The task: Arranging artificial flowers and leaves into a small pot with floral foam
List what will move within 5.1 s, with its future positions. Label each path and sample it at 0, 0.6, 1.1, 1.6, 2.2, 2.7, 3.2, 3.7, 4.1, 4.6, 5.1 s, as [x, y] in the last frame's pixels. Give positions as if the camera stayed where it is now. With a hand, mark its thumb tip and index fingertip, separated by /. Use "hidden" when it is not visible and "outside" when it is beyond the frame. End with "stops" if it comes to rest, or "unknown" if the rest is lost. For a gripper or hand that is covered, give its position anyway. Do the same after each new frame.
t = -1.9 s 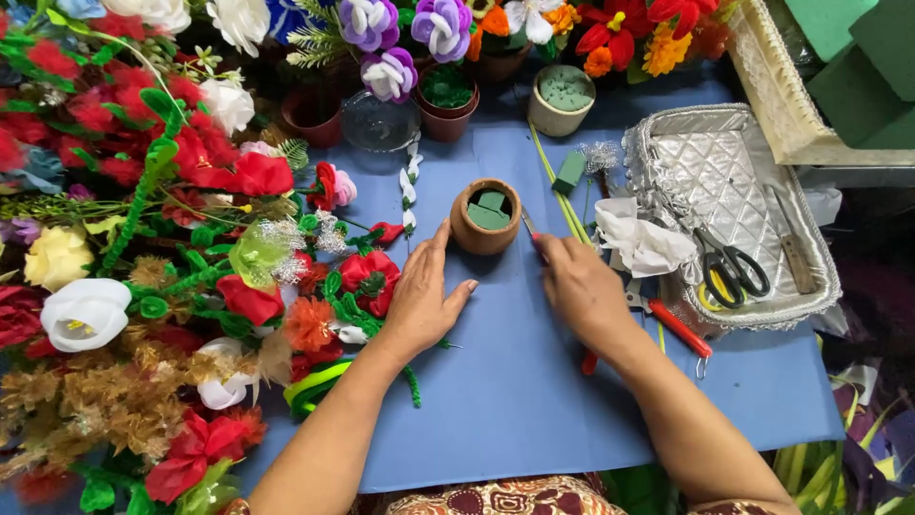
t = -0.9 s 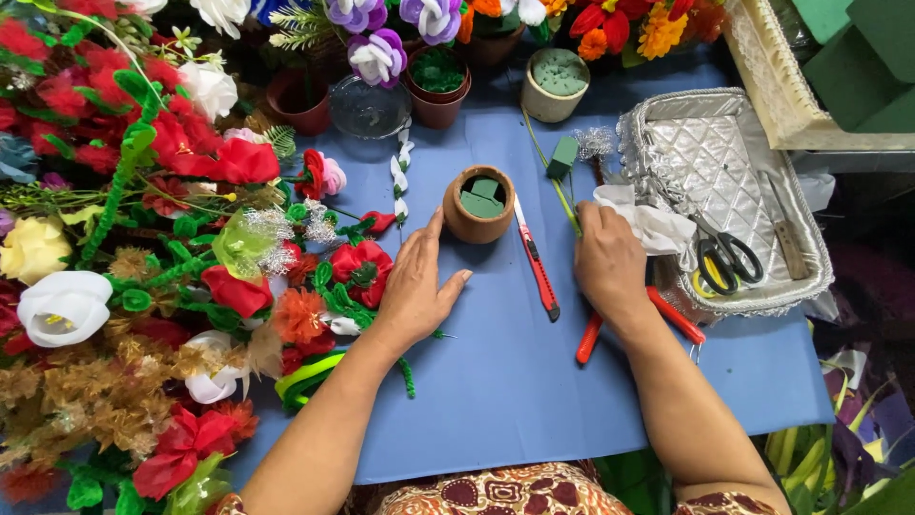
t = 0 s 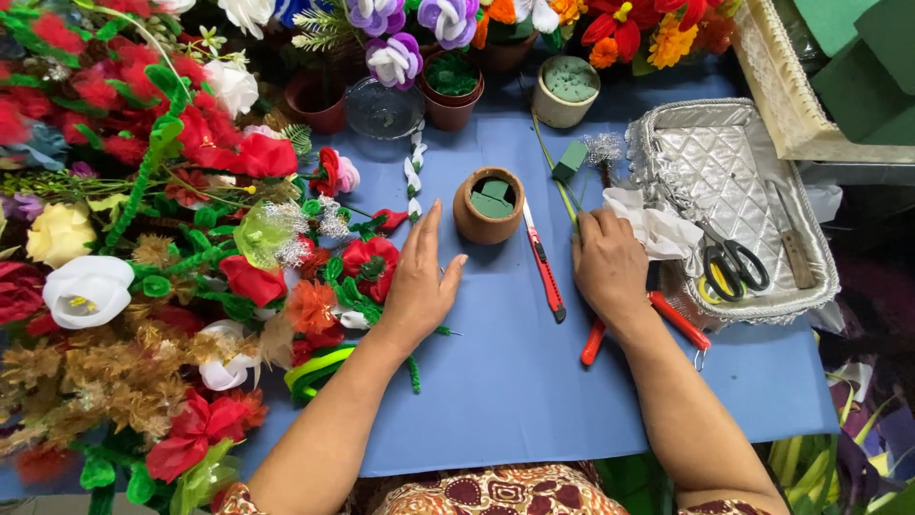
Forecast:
white and green artificial flower stem: [415, 173] [414, 175] [421, 174] [431, 175] [439, 150] [571, 232] [563, 243] [563, 247] [560, 250] [563, 249] [564, 235]
left hand: [464, 257]/[439, 201] [434, 253]/[423, 236] [433, 244]/[429, 237] [436, 257]/[429, 238] [452, 254]/[442, 232] [495, 305]/[504, 285] [496, 299]/[506, 297] [498, 309]/[506, 309] [496, 310]/[504, 306] [496, 315]/[509, 308] [494, 299]/[502, 287]
right hand: [576, 238]/[583, 219] [570, 239]/[578, 218] [565, 240]/[574, 219] [566, 240]/[574, 220] [567, 230]/[566, 217] [572, 236]/[555, 225] [566, 235]/[552, 233] [564, 235]/[553, 239] [561, 240]/[550, 244] [566, 237]/[555, 243] [578, 226]/[581, 239]

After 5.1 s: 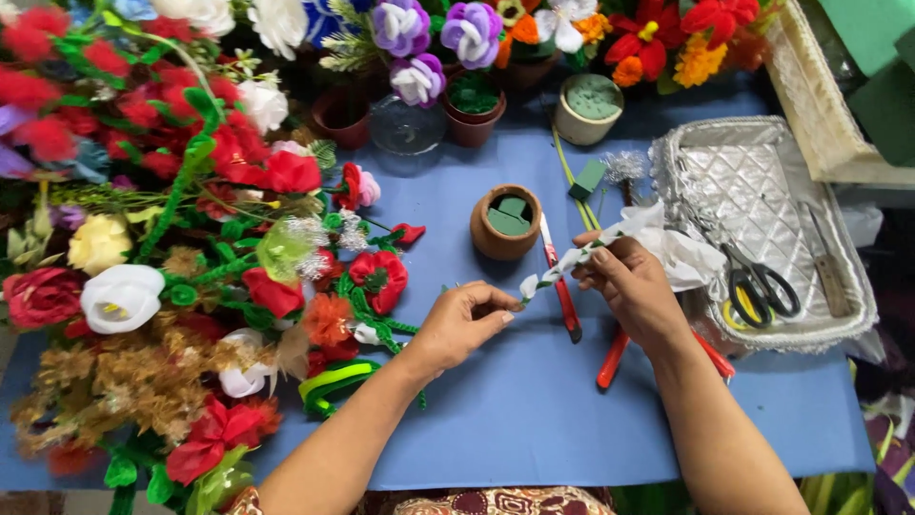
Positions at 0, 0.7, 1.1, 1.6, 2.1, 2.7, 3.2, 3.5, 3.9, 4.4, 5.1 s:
white and green artificial flower stem: [583, 255] [592, 263] [590, 251] [595, 262] [593, 263] [594, 273] [592, 252] stops
left hand: [510, 316]/[519, 305] [508, 320]/[522, 315] [508, 316]/[523, 309] [515, 326]/[530, 318] [513, 318]/[529, 310] [513, 325]/[532, 321] [516, 320]/[534, 311] [517, 325]/[536, 306] [519, 326]/[541, 301] [519, 324]/[537, 309] [515, 321]/[530, 310]
right hand: [598, 246]/[601, 259] [602, 250]/[585, 259] [609, 256]/[591, 241] [602, 252]/[583, 253] [606, 254]/[602, 267] [608, 254]/[587, 262] [588, 280]/[572, 234] [576, 275]/[561, 262] [568, 273]/[560, 272] [595, 261]/[579, 251] [609, 249]/[590, 244]

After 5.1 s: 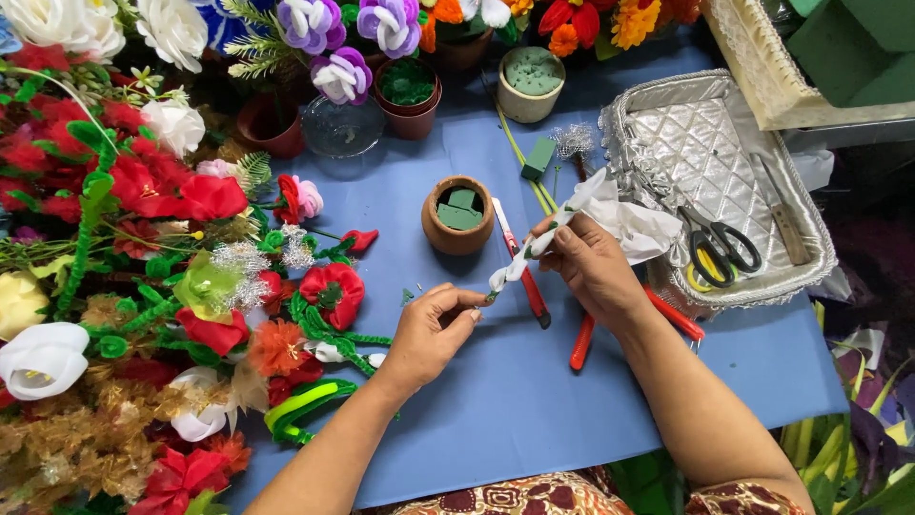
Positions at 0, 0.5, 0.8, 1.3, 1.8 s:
white and green artificial flower stem: [545, 239] [505, 196] [461, 172] [371, 157] [380, 183]
left hand: [475, 314]/[488, 301] [456, 296]/[467, 281] [444, 281]/[448, 271] [403, 265]/[403, 255] [411, 274]/[408, 262]
right hand: [559, 227]/[540, 224] [542, 239]/[529, 224] [533, 243]/[524, 233] [528, 248]/[521, 242] [547, 272]/[536, 264]

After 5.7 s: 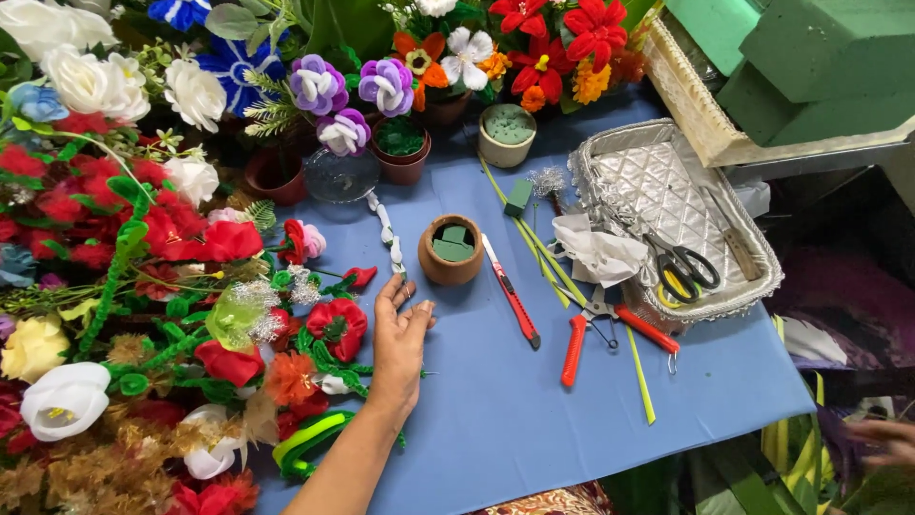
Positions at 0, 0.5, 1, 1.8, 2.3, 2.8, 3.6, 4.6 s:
bunch of yellow-green stalks: [793, 458] [793, 458] [793, 458] [793, 458] [793, 458] [793, 458] [789, 387] [847, 408]
right hand: [850, 434]/[824, 415] [789, 433]/[798, 422] [802, 445]/[809, 447] [851, 453]/[853, 445] [825, 453]/[834, 431] [872, 437]/[867, 449] [821, 412]/[827, 425] [828, 430]/[893, 443]

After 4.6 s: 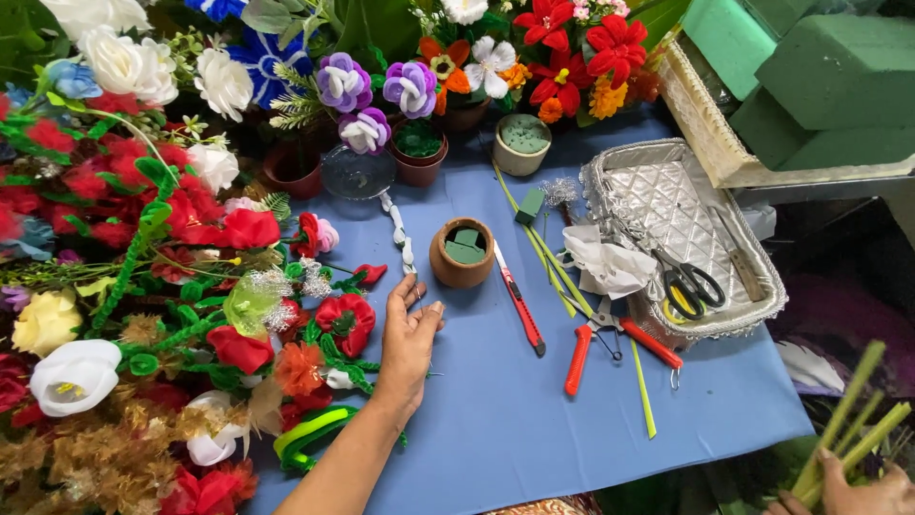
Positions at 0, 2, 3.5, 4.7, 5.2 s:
broad flat fern frond: hidden hidden [737, 402] [643, 368] [651, 392]
light green leafy fern frond: hidden hidden [768, 357] [668, 406] [687, 412]
narrow-leaved palm frond: hidden hidden [873, 253] [733, 241] [728, 233]
bunch of yellow-green stalks: [846, 429] [799, 405] stops
left hand: [436, 304]/[413, 276] [437, 304]/[411, 275] [439, 305]/[417, 276] [440, 312]/[413, 272] [487, 340]/[484, 298]
right hand: [823, 453]/[887, 469] [883, 466]/[900, 438] [805, 304]/[790, 312] [679, 295]/[682, 280] [688, 279]/[656, 274]

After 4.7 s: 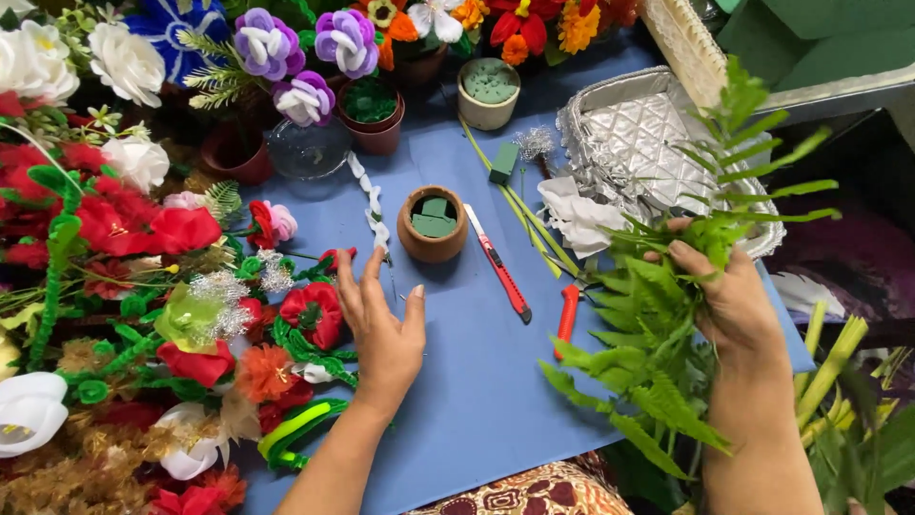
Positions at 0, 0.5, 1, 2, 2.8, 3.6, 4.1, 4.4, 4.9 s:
broad flat fern frond: [636, 329] [645, 356] [678, 350] [678, 332] [636, 327] stops
light green leafy fern frond: [665, 365] [685, 371] [523, 384] [436, 295] [445, 307] [640, 192] [692, 261] [672, 233] [672, 233]
narrow-leaved palm frond: [729, 179] [723, 171] [438, 284] [331, 234] [343, 233] [359, 262] [364, 265] [361, 263] [385, 319]
left hand: [416, 292]/[381, 253] [466, 318]/[458, 274] [462, 310]/[457, 274] [357, 268]/[361, 269] [366, 276]/[368, 271] [351, 266]/[356, 262] [347, 268]/[356, 263] [345, 267]/[355, 262] [342, 277]/[355, 284]
right hand: [672, 245]/[675, 228] [680, 228]/[646, 224] [478, 329]/[454, 296] [697, 330]/[721, 346] [525, 331]/[506, 295] [668, 269]/[660, 257] [747, 292]/[748, 281] [619, 285]/[603, 273] [439, 361]/[424, 366]

